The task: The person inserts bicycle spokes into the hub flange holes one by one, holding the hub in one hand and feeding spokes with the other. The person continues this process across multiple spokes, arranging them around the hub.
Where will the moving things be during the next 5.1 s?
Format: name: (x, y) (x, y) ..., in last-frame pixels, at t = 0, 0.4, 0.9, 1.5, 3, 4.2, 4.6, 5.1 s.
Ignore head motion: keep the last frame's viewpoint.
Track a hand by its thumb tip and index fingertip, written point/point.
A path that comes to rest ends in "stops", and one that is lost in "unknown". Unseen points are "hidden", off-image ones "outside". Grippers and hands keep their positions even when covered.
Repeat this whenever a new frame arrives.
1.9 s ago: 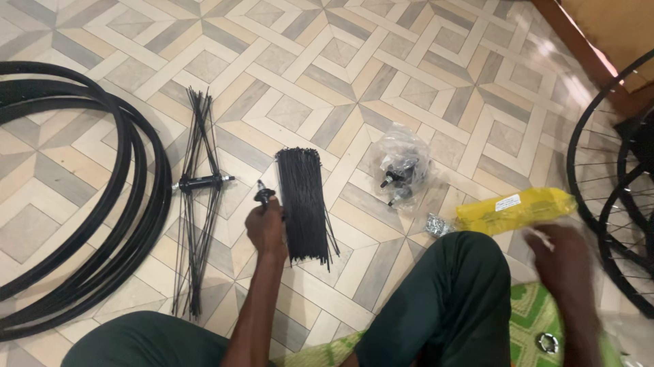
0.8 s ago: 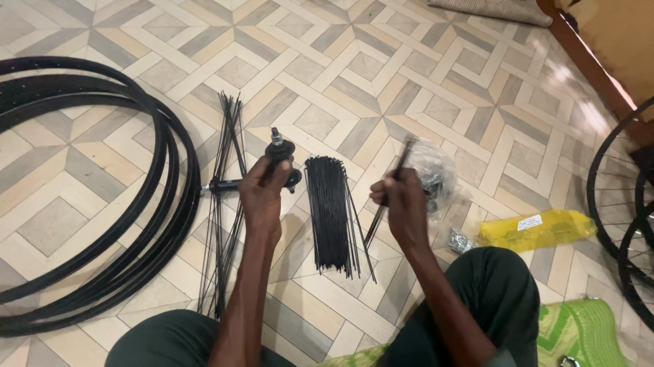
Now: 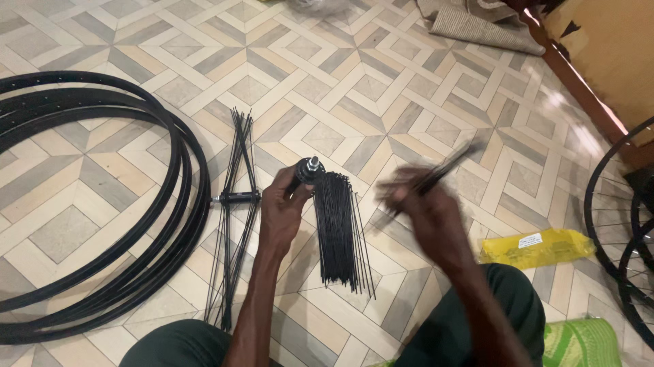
black bicycle hub: (308, 172) (321, 176) (325, 178) (335, 186) (334, 188) (327, 170) stops
small bunch of black spokes: (429, 181) (454, 133) (443, 138) (393, 166) (446, 115) (448, 107) (446, 108) (433, 108)
left hand: (315, 184)/(313, 164) (321, 186)/(325, 175) (322, 189)/(328, 174) (330, 194)/(338, 178) (327, 189)/(342, 178) (325, 181)/(323, 163) stops
right hand: (401, 194)/(394, 179) (420, 141)/(426, 132) (416, 144)/(418, 136) (387, 169)/(388, 167) (412, 141)/(416, 127) (426, 117)/(438, 104) (422, 114)/(434, 101) (415, 109)/(416, 101)

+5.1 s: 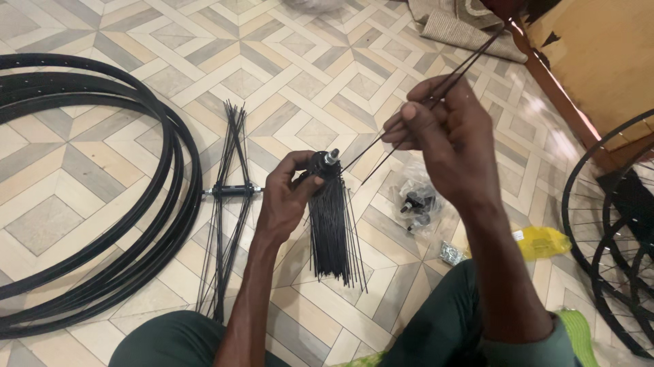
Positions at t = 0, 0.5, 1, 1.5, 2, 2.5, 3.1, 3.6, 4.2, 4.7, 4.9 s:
black bicycle hub: (324, 166) (326, 164) (322, 161) (322, 157) (318, 152) (317, 150) (315, 146) (315, 147) (321, 149) (319, 147) (313, 144)
small bunch of black spokes: (427, 106) (429, 105) (425, 119) (416, 135) hidden hidden hidden hidden hidden hidden hidden
small bunch of black spokes: hidden hidden hidden hidden hidden (359, 226) (384, 227) (431, 166) (432, 139) (401, 153) (449, 117)
left hand: (322, 180)/(320, 160) (324, 178)/(322, 158) (321, 174)/(318, 153) (321, 170)/(317, 150) (318, 166)/(314, 146) (318, 162)/(314, 140) (312, 158)/(311, 135) (309, 158)/(313, 136) (318, 160)/(319, 138) (311, 157)/(317, 136) (305, 152)/(312, 132)
right hand: (410, 106)/(411, 100) (409, 108)/(414, 100) (391, 127)/(398, 120) (373, 144)/(381, 136) (342, 223)/(361, 213) (357, 214)/(359, 210) (368, 226)/(369, 215) (406, 171)/(408, 149) (400, 145)/(410, 129) (385, 164)/(385, 160) (422, 123)/(432, 100)

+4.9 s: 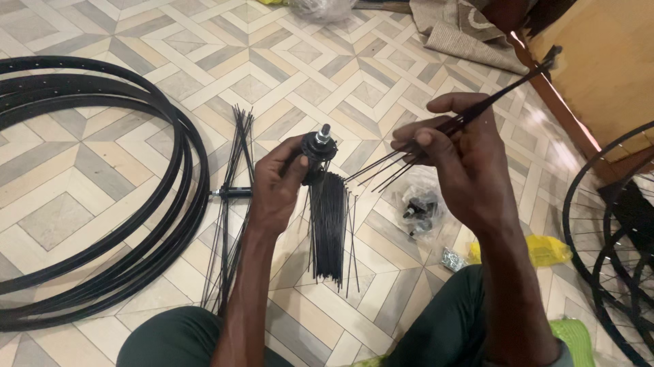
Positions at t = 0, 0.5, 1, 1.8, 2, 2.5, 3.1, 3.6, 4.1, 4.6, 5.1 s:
black bicycle hub: (318, 149) (322, 153) (324, 153) (326, 152) (325, 153) (328, 157) (326, 156) (346, 169) (329, 163) (312, 165) (281, 146)
small bunch of black spokes: (452, 124) (442, 130) (440, 127) (438, 138) (403, 144) (442, 135) (383, 180) hidden hidden hidden hidden
left hand: (310, 156)/(317, 138) (312, 159)/(324, 144) (315, 159)/(324, 144) (317, 160)/(325, 143) (316, 160)/(326, 144) (316, 162)/(328, 148) (314, 163)/(325, 146) (332, 176)/(347, 156) (316, 166)/(328, 150) (324, 180)/(324, 162) (285, 163)/(284, 135)
right hand: (426, 130)/(436, 108) (414, 132)/(426, 117) (409, 131)/(417, 117) (407, 141)/(413, 129) (385, 161)/(383, 148) (410, 135)/(418, 125) (374, 186)/(369, 182) (343, 200)/(345, 196) (368, 243)/(319, 276) (389, 227)/(397, 208) (335, 225)/(350, 222)

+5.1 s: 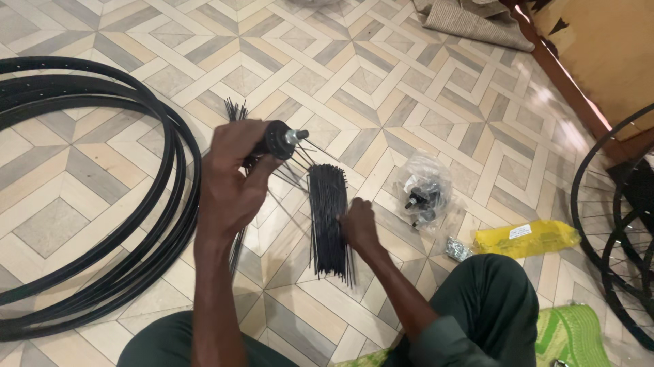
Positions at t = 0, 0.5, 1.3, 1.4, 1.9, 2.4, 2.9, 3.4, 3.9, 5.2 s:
black bicycle hub: (276, 141) (281, 145) (302, 152) (306, 153) (315, 155) (316, 154) (321, 158) (323, 162) (324, 160) (331, 164)
small bunch of black spokes: hidden (373, 221) (437, 168) (462, 136) (433, 124) (473, 102) (482, 82) (435, 109) (477, 91) (458, 100)
left hand: (281, 158)/(278, 129) (283, 159)/(286, 131) (304, 167)/(308, 142) (306, 169)/(309, 142) (314, 171)/(318, 144) (314, 171)/(321, 145) (317, 177)/(326, 153) (320, 178)/(330, 154) (319, 176)/(329, 155) (326, 181)/(335, 158)
right hand: (337, 216)/(353, 212) (367, 204)/(365, 208) (419, 170)/(414, 162) (436, 138)/(439, 118) (401, 127)/(412, 108) (431, 115)/(428, 109) (449, 89)/(463, 76) (417, 117)/(414, 107) (440, 104)/(448, 91) (418, 115)/(420, 100)

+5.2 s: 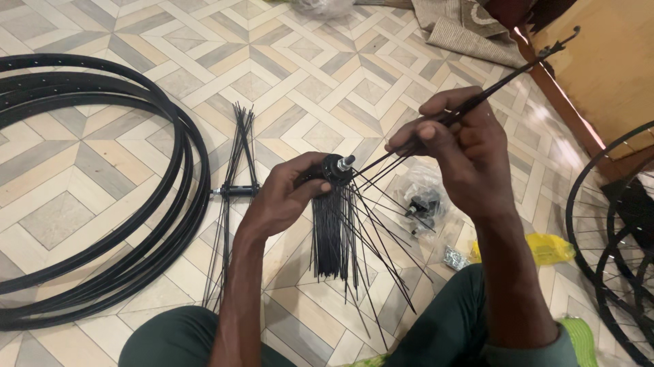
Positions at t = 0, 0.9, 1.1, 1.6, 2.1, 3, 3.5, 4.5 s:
black bicycle hub: (334, 170) (324, 157) (325, 156) (324, 154) (324, 154) (327, 155) (303, 136) (306, 145)
small bunch of black spokes: (460, 112) (438, 139) (432, 147) (438, 145) (432, 145) hidden hidden hidden
left hand: (328, 187)/(338, 165) (324, 173)/(324, 149) (325, 173)/(325, 151) (324, 173)/(321, 147) (324, 172)/(322, 149) (327, 172)/(325, 149) (307, 152)/(301, 129) (304, 158)/(300, 136)
right hand: (422, 125)/(424, 111) (416, 143)/(424, 130) (404, 153)/(418, 141) (414, 147)/(426, 134) (411, 147)/(423, 134) (370, 173)/(376, 143) (354, 237)/(360, 229) (403, 221)/(406, 216)

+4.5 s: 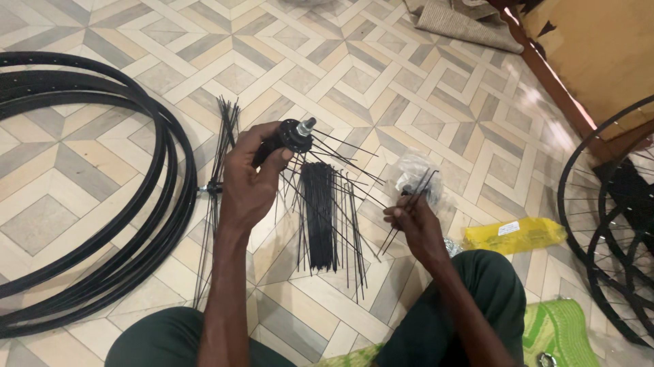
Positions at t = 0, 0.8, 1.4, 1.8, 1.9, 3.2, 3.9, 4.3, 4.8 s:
black bicycle hub: (293, 138) (314, 149) (325, 154) (327, 157) (329, 157) (326, 156) (330, 163) (300, 137) (296, 137)
small bunch of black spokes: (407, 212) (492, 119) (482, 119) (476, 122) (473, 121) (456, 99) (400, 107) hidden hidden
left hand: (292, 151)/(287, 128) (308, 165)/(309, 142) (315, 169)/(318, 144) (318, 170)/(322, 146) (321, 171)/(325, 146) (321, 169)/(323, 146) (324, 174)/(329, 151) (297, 153)/(293, 130) (291, 150)/(290, 126)
right hand: (397, 210)/(400, 205) (455, 116)/(473, 104) (456, 118)/(466, 107) (443, 124)/(460, 114) (436, 125)/(454, 114) (413, 125)/(394, 136) (371, 158)/(339, 155) (334, 275)/(336, 270) (364, 222)/(364, 213)

